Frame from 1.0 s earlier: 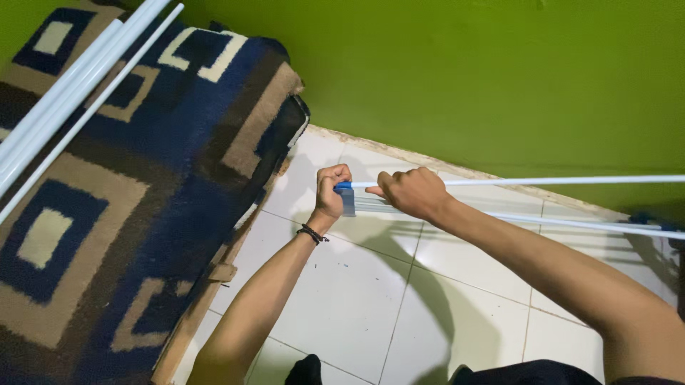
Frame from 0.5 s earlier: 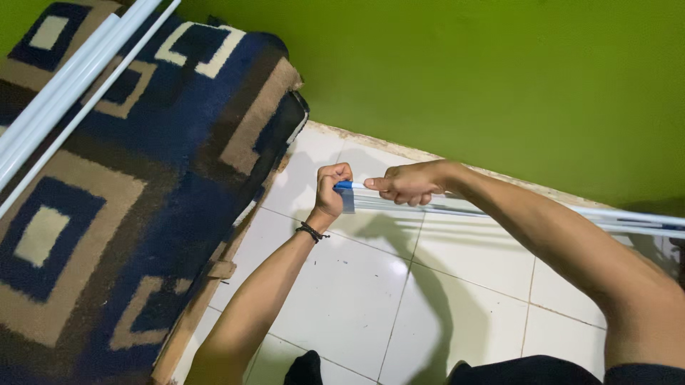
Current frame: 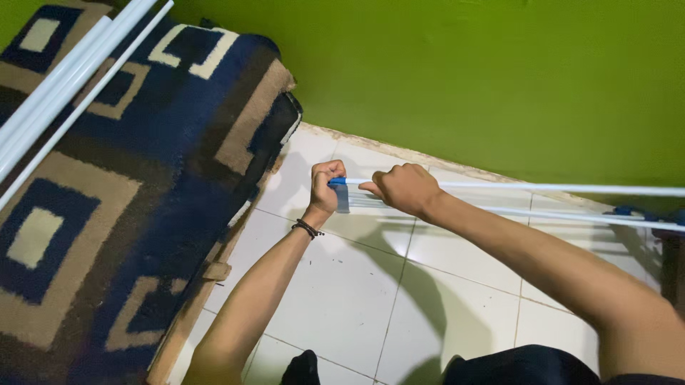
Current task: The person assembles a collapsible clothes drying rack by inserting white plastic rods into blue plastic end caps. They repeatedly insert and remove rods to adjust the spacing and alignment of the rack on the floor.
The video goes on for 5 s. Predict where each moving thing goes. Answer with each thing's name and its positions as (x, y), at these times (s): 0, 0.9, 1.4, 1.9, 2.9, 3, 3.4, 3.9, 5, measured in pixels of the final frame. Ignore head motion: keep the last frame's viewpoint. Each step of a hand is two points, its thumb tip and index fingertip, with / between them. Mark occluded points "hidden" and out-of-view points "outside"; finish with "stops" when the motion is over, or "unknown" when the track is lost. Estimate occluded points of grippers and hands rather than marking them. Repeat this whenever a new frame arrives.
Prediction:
thin white plastic rod: (516, 186) (514, 199) (519, 174) (515, 206) (528, 192) (528, 197) (523, 199) (527, 212) (496, 215)
blue end cap with attached rack rods: (340, 194) (342, 194) (341, 193) (341, 194) (343, 194) (343, 194) (325, 195) (323, 195) (321, 198)
left hand: (334, 173)/(332, 182) (335, 176)/(335, 185) (335, 173)/(333, 183) (334, 175)/(335, 183) (336, 172)/(335, 182) (335, 174)/(336, 185) (313, 173)/(315, 183) (313, 175)/(320, 180) (303, 171)/(313, 183)
right hand: (363, 192)/(389, 193) (362, 182)/(398, 187) (365, 187)/(392, 183) (363, 181)/(398, 186) (372, 189)/(391, 186) (377, 191)/(391, 186) (416, 197)/(428, 195) (418, 208)/(428, 203) (359, 199)/(365, 190)

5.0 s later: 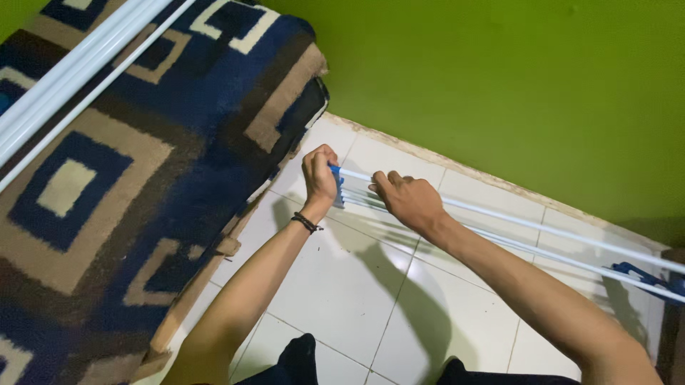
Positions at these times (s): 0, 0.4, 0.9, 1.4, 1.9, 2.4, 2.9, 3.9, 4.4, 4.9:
thin white plastic rod: (512, 219) (504, 219) (510, 210) (510, 224) (517, 201) (514, 208) (518, 206) (513, 215) (510, 201) (505, 198)
right hand: (375, 189)/(383, 181) (364, 176)/(396, 193) (374, 188)/(393, 189) (369, 178)/(400, 191) (375, 186)/(401, 192) (372, 177)/(405, 186) (372, 186)/(394, 191) (374, 183)/(406, 199) (377, 182)/(405, 196) (377, 176)/(411, 186)

